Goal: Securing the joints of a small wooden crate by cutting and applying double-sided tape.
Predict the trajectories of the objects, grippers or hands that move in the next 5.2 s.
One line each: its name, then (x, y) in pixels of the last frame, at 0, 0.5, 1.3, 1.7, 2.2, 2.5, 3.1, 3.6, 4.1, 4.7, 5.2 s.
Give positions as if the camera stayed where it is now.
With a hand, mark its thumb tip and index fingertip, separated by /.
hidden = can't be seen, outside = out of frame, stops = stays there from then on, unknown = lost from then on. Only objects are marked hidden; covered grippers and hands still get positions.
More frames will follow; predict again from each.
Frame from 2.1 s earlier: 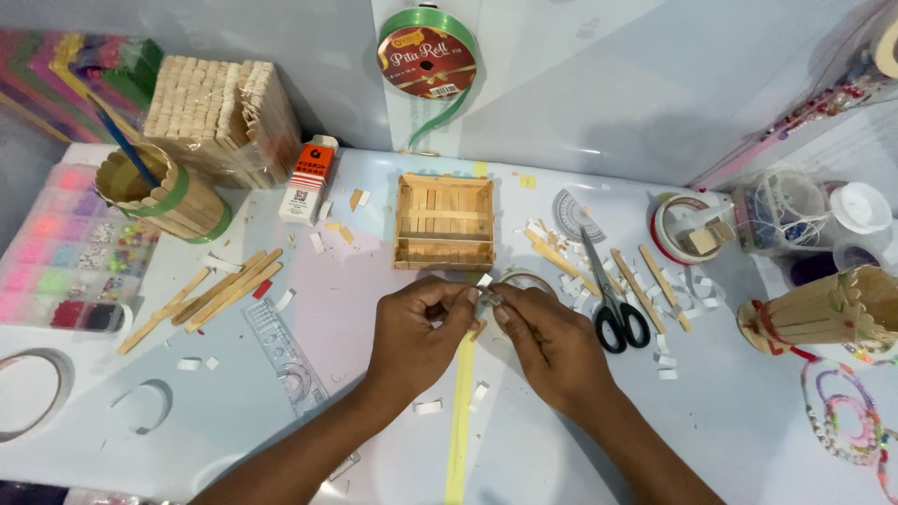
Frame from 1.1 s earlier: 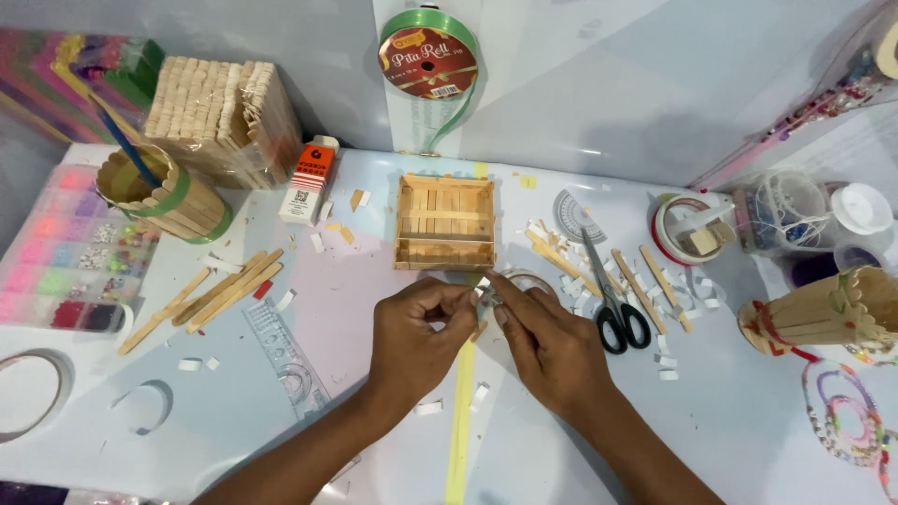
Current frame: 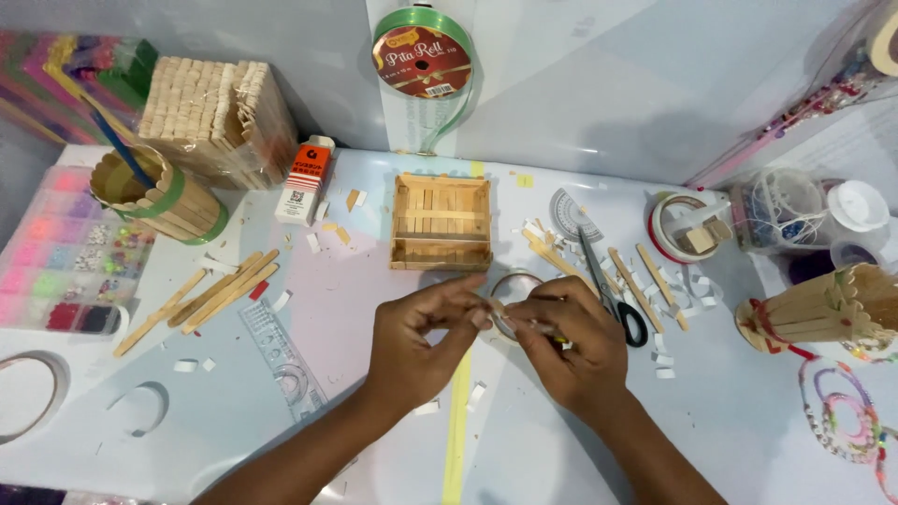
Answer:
yellow utility knife: (553, 334) (536, 343) (531, 324) (537, 318) (511, 340) (511, 341) (510, 340) (514, 340) (517, 340) (527, 350) (560, 311)
small taped wooden stick piece: (492, 309) (484, 306) (492, 312) (486, 308) (476, 297) (476, 297) (476, 296) (479, 296) (481, 300) (475, 292) (463, 278)
left hand: (480, 311)/(485, 281) (483, 309)/(492, 308) (492, 322)/(491, 320) (481, 314)/(477, 314) (472, 303)/(466, 299) (471, 304)/(465, 300) (470, 302)/(467, 298) (470, 301)/(469, 298) (468, 303)/(473, 302) (456, 294)/(464, 296) (451, 284)/(457, 285)
right hand: (516, 317)/(508, 308) (499, 328)/(490, 316) (498, 329)/(493, 333) (510, 323)/(494, 298) (508, 356)/(497, 297) (503, 356)/(494, 295) (505, 353)/(495, 292) (510, 355)/(495, 296) (518, 360)/(501, 299) (525, 385)/(503, 302) (562, 329)/(537, 291)

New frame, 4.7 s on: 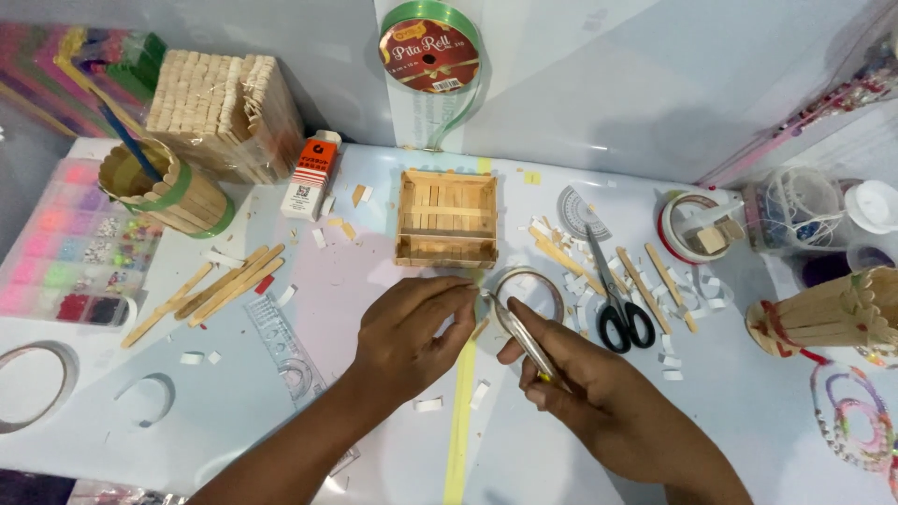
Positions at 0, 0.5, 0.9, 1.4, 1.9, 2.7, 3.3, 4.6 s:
yellow utility knife: (533, 351) (568, 313) (542, 310) (506, 319) (504, 320) (504, 323) (503, 323) (513, 323)
small taped wooden stick piece: (481, 292) (470, 277) (464, 273) stops
left hand: (462, 293)/(470, 295) (457, 282)/(463, 284) (454, 281)/(455, 274) stops
right hand: (530, 386)/(510, 302) (569, 331)/(544, 291) (551, 338)/(540, 293) (517, 351)/(508, 310) (514, 353)/(507, 311) (510, 353)/(500, 317) (508, 352)/(501, 316) (521, 353)/(516, 306)

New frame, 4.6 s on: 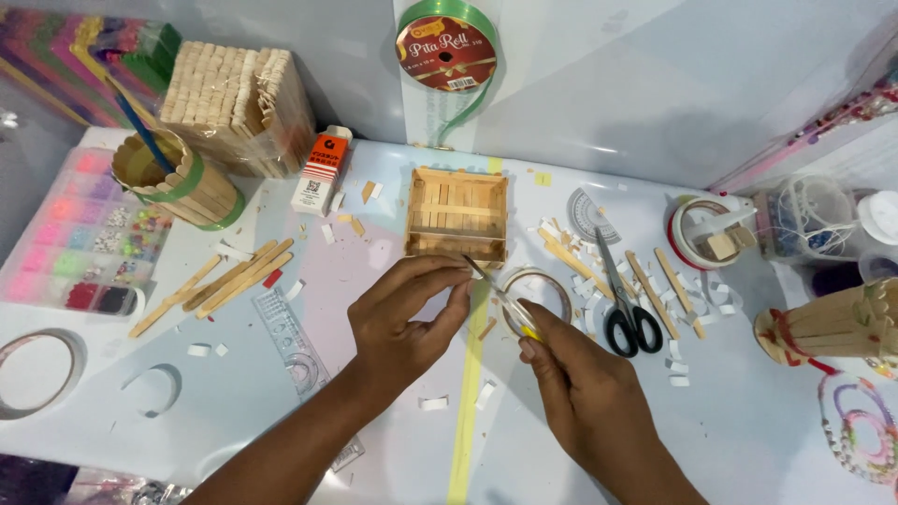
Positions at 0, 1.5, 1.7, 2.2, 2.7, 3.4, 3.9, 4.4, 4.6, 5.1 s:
yellow utility knife: (523, 323) (520, 327) (521, 328) (528, 335) (543, 330) (566, 305) (559, 306) (551, 311) (552, 310) (566, 303)
small taped wooden stick piece: (474, 274) (476, 278) (476, 278) (475, 274) (478, 275) (521, 323) (513, 329) (511, 325) (511, 324) (517, 312)
left hand: (464, 281)/(468, 273) (461, 280)/(469, 277) (461, 279)/(469, 275) (460, 277)/(467, 274) (470, 279)/(473, 268) (514, 331)/(516, 319) (509, 333)/(510, 316) (507, 333)/(505, 308) (506, 330)/(503, 306) (516, 328)/(515, 309)
right hand: (531, 353)/(526, 305) (529, 357)/(513, 321) (532, 360)/(513, 325) (537, 364)/(525, 321) (548, 354)/(531, 331) (529, 324)/(527, 323) (526, 325)/(522, 325) (521, 327)/(515, 327) (522, 324)/(516, 325) (530, 311)/(525, 318)

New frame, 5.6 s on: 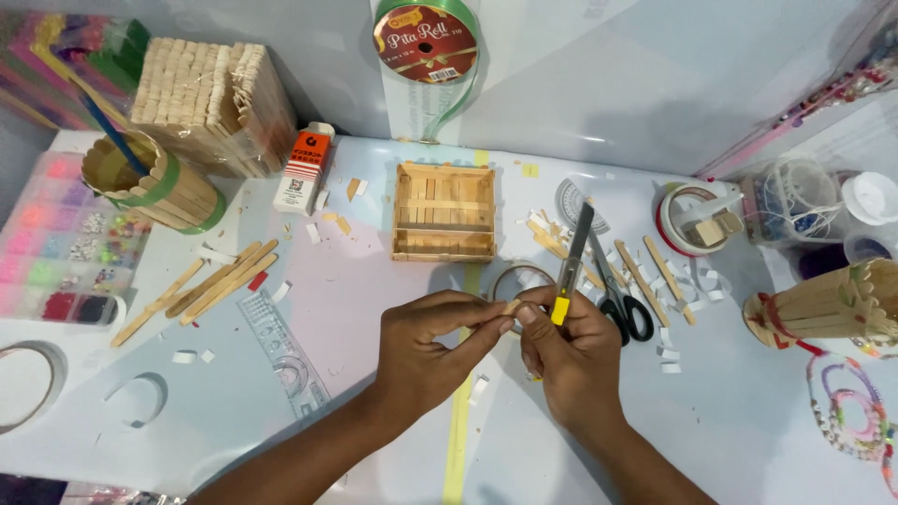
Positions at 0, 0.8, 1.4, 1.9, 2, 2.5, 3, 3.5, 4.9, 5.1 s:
yellow utility knife: (563, 302) (567, 315) (569, 321) (559, 330) (556, 331) (508, 343) (506, 344) (503, 344) (496, 339) (495, 340)
small taped wooden stick piece: (511, 309) (514, 322) (508, 313) (490, 307) (489, 305) (463, 284) (461, 284) (462, 286) (471, 303) (478, 309)
left hand: (509, 323)/(508, 303) (507, 326)/(510, 317) (506, 322)/(503, 304) (487, 312)/(496, 296) (485, 307)/(496, 294) (454, 283)/(466, 270) (452, 284)/(464, 267) (455, 285)/(465, 271) (461, 297)/(471, 296) (470, 306)/(478, 305)
right hand: (525, 308)/(518, 312) (525, 317)/(519, 314) (523, 319)/(521, 311) (510, 323)/(514, 317) (507, 323)/(509, 315) (497, 347)/(479, 315) (491, 348)/(475, 319) (489, 348)/(475, 321) (485, 351)/(473, 336) (485, 352)/(476, 344)

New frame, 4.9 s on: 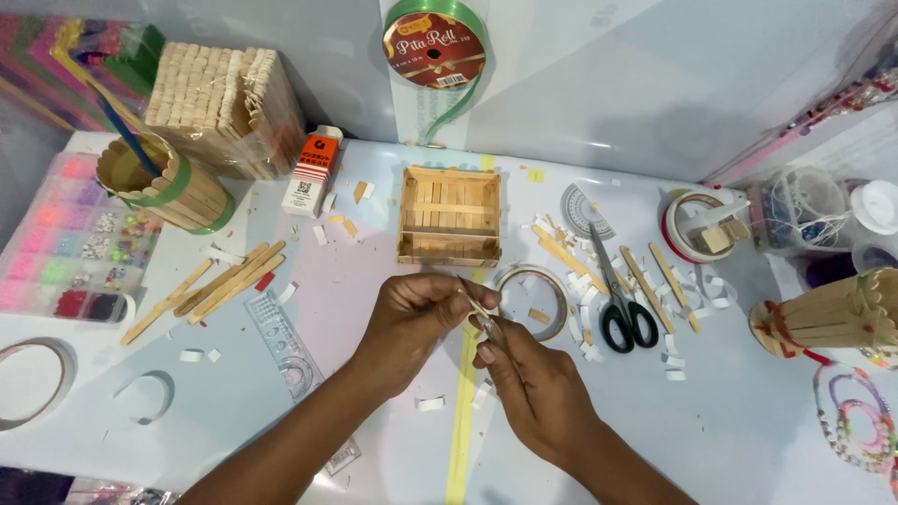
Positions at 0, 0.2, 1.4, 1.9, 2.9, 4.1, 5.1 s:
yellow utility knife: (501, 344) (500, 344) (492, 347) (506, 319) (548, 303) (558, 308) (557, 299)
small taped wooden stick piece: (477, 307) (484, 313) (483, 313) (430, 248) (467, 274) (478, 294) (493, 305)
left hand: (466, 301)/(477, 300) (475, 310)/(483, 309) (474, 309)/(488, 310) (421, 253)/(420, 240) (473, 273)/(472, 268) (473, 283)/(478, 285) (495, 305)/(498, 311)
right hand: (490, 355)/(478, 340) (490, 356)/(481, 348) (480, 354)/(479, 357) (513, 334)/(535, 365) (549, 306)/(545, 289) (525, 314)/(519, 322) (497, 317)/(501, 323)

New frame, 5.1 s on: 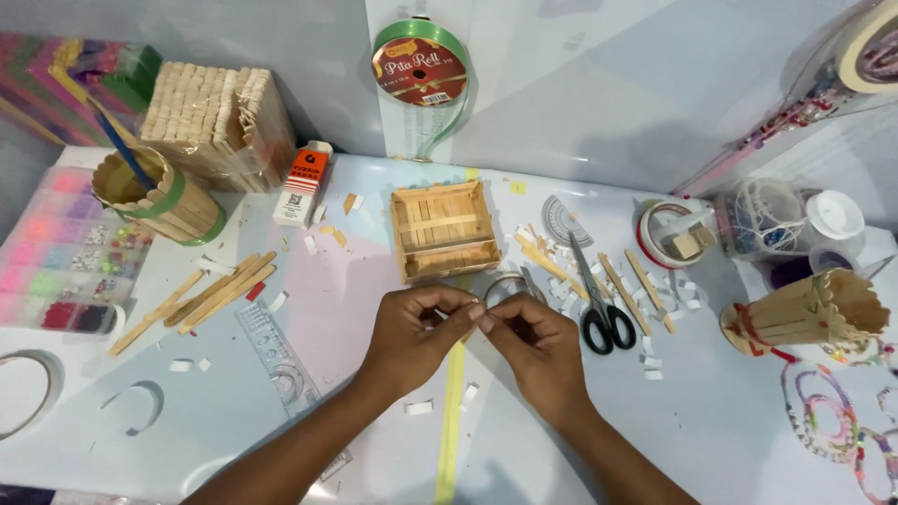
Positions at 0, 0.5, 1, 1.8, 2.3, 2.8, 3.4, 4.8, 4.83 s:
yellow utility knife: (537, 302) (545, 324) (551, 312) (519, 336) (519, 333) stops
small taped wooden stick piece: (477, 309) (464, 287) (459, 287) (473, 304) (475, 305) (476, 309) (476, 315) stops
left hand: (479, 308)/(482, 315) (455, 286)/(458, 282) (451, 287)/(459, 279) (466, 309)/(483, 298) (468, 310)/(485, 302) (471, 314)/(488, 303) (472, 317)/(487, 293) (472, 321)/(483, 303) (472, 321)/(483, 303)
right hand: (481, 320)/(485, 326) (534, 319)/(540, 308) (547, 320)/(550, 303) (505, 345)/(498, 318) (506, 340)/(501, 314) (505, 337)/(497, 304) stops

